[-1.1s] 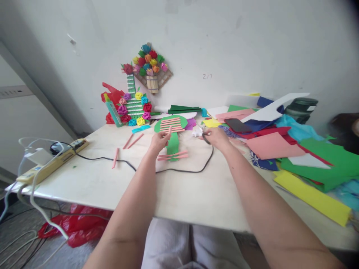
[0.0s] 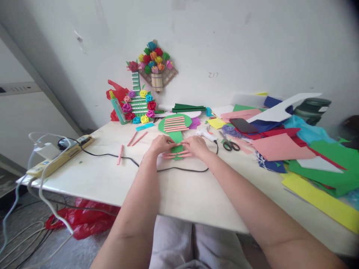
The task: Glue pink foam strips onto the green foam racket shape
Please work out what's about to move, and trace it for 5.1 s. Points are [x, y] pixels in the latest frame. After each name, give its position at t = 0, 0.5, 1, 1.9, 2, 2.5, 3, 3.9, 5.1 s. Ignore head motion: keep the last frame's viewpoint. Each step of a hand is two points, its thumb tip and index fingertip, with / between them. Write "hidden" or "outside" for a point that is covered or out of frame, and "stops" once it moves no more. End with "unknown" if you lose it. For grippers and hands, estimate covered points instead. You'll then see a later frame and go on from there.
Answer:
short pink foam strip: [178, 145] [177, 146] [177, 147] [177, 147] [177, 147] [180, 139] [177, 133] [177, 133] [173, 132]
short pink foam strip: hidden hidden hidden hidden hidden [164, 131] [169, 132] [174, 131] [170, 129]
left hand: [176, 145]/[173, 145] [172, 144]/[168, 148] [173, 148]/[168, 150] [173, 148]/[169, 150] [173, 148]/[169, 150] [167, 129]/[169, 130] [168, 128]/[170, 127] [176, 127]/[177, 125] [170, 125]/[171, 124]
right hand: [183, 144]/[182, 145] [183, 145]/[182, 145] [185, 143]/[182, 145] [183, 147]/[182, 148] [183, 147]/[181, 147] [184, 141]/[183, 141] [179, 138]/[179, 137] [175, 139]/[177, 139] [173, 131]/[175, 136]

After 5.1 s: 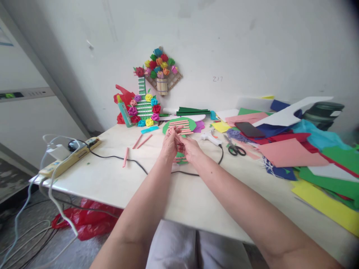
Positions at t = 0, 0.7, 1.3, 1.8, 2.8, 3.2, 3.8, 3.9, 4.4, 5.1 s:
pink foam strip: [145, 141] [145, 141] [146, 137] [168, 129] [186, 143] [189, 143] [185, 137] [186, 136] [187, 137] [190, 136]
short pink foam strip: [178, 135] [176, 139] [163, 153] [165, 155] hidden hidden hidden hidden hidden hidden
short pink foam strip: [176, 132] [176, 137] [162, 150] [169, 148] [177, 144] [179, 145] [180, 142] [181, 142] [183, 142] [185, 142]
left hand: [175, 128]/[177, 128] [150, 138]/[149, 137] [144, 143]/[144, 142] [170, 134]/[169, 133] [182, 144]/[183, 140] [182, 144]/[185, 148] [183, 143]/[187, 144] [184, 143]/[188, 144] [186, 144]/[190, 145] [187, 145]/[191, 146]
right hand: [178, 135]/[180, 139] [179, 139]/[182, 142] [166, 148]/[166, 150] [174, 144]/[176, 147] [182, 143]/[184, 143] [185, 143]/[187, 143] [186, 137]/[186, 143] stops

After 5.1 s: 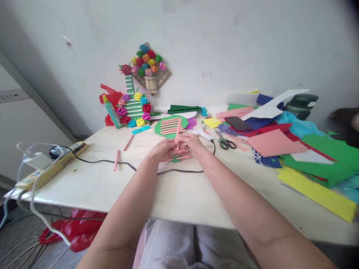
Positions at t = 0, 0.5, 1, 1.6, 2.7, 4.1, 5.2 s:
black-handled scissors: [224, 141] [222, 138] [220, 135] [196, 133] [190, 145] [189, 145] [192, 136]
pink foam strip: [178, 133] [178, 133] [176, 132] [171, 132] [177, 137] [175, 140] [159, 136]
short pink foam strip: [177, 140] [177, 139] [176, 138] [171, 138] [174, 143] [173, 144] [161, 137]
left hand: [179, 142]/[183, 144] [179, 142]/[182, 144] [178, 141]/[181, 143] [173, 141]/[177, 142] [175, 147]/[178, 148] [174, 148]/[177, 149] [163, 136]/[164, 140]
right hand: [177, 137]/[178, 141] [218, 136]/[219, 134] [220, 141]/[223, 138] [194, 137]/[194, 138] [187, 148]/[186, 147] [186, 149]/[186, 149] [186, 138]/[190, 139]

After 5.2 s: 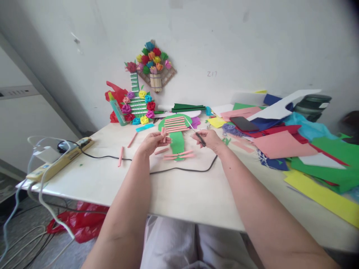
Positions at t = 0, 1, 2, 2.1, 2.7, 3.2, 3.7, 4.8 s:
black-handled scissors: [197, 134] [195, 134] [190, 137] [189, 137] [196, 131] stops
pink foam strip: [132, 140] hidden [133, 135] [137, 131] [185, 135] [189, 137] [190, 136] [177, 130]
short pink foam strip: [165, 135] [146, 133] [131, 136] [134, 131] [179, 136] [185, 139] [186, 139] [175, 136]
left hand: [167, 134]/[168, 139] [148, 135]/[148, 139] [132, 140]/[134, 139] [139, 136]/[139, 136] [183, 139]/[182, 141] [187, 142]/[190, 143] [188, 143]/[191, 145] [177, 139]/[180, 139]
right hand: [190, 137]/[194, 138] [189, 137]/[193, 138] [186, 142]/[188, 141] [185, 142]/[187, 141] [189, 132]/[192, 129] [190, 132]/[193, 127] [191, 133]/[196, 127] [193, 131]/[195, 134]

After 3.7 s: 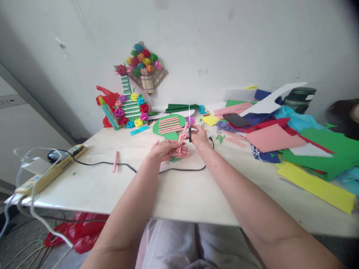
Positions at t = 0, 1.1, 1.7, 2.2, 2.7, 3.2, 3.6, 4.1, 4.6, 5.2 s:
black-handled scissors: [190, 129] [190, 130] [188, 140] [185, 142] [185, 142] [184, 142] [184, 142] [184, 142] [184, 143] [187, 137]
pink foam strip: [183, 136] [170, 131] [169, 133] [172, 136] [172, 137] [172, 138] [172, 139] [172, 139] [169, 144] [155, 140]
short pink foam strip: [180, 139] [169, 137] [167, 138] [169, 140] [170, 141] [169, 141] [169, 142] [169, 142] [168, 142] hidden
left hand: [182, 143]/[186, 145] [171, 139]/[174, 140] [169, 142]/[171, 143] [172, 144]/[173, 147] [173, 146]/[170, 149] [173, 146]/[171, 149] [173, 146]/[172, 150] [172, 146]/[172, 149] [170, 147]/[172, 148] [158, 138]/[153, 144]
right hand: [185, 133]/[189, 126] [186, 131]/[189, 133] [183, 144]/[189, 146] [181, 146]/[188, 148] [180, 148]/[187, 148] [180, 148]/[186, 149] [180, 148]/[187, 150] [180, 148]/[188, 149] [180, 150]/[189, 151] [181, 140]/[186, 143]

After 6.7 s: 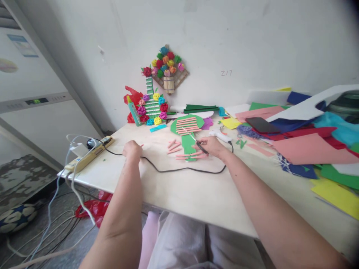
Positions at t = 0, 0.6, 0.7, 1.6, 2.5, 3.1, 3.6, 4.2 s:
black-handled scissors: [197, 143] [203, 136] [204, 134] [208, 132] stops
pink foam strip: [163, 144] [187, 134] [193, 136] [203, 134] stops
short pink foam strip: hidden [180, 125] [185, 127] [193, 134] [198, 138] stops
right hand: [193, 148]/[196, 148] [196, 139]/[197, 135] [196, 138]/[198, 134] [200, 136]/[203, 131] [201, 135]/[204, 129] stops

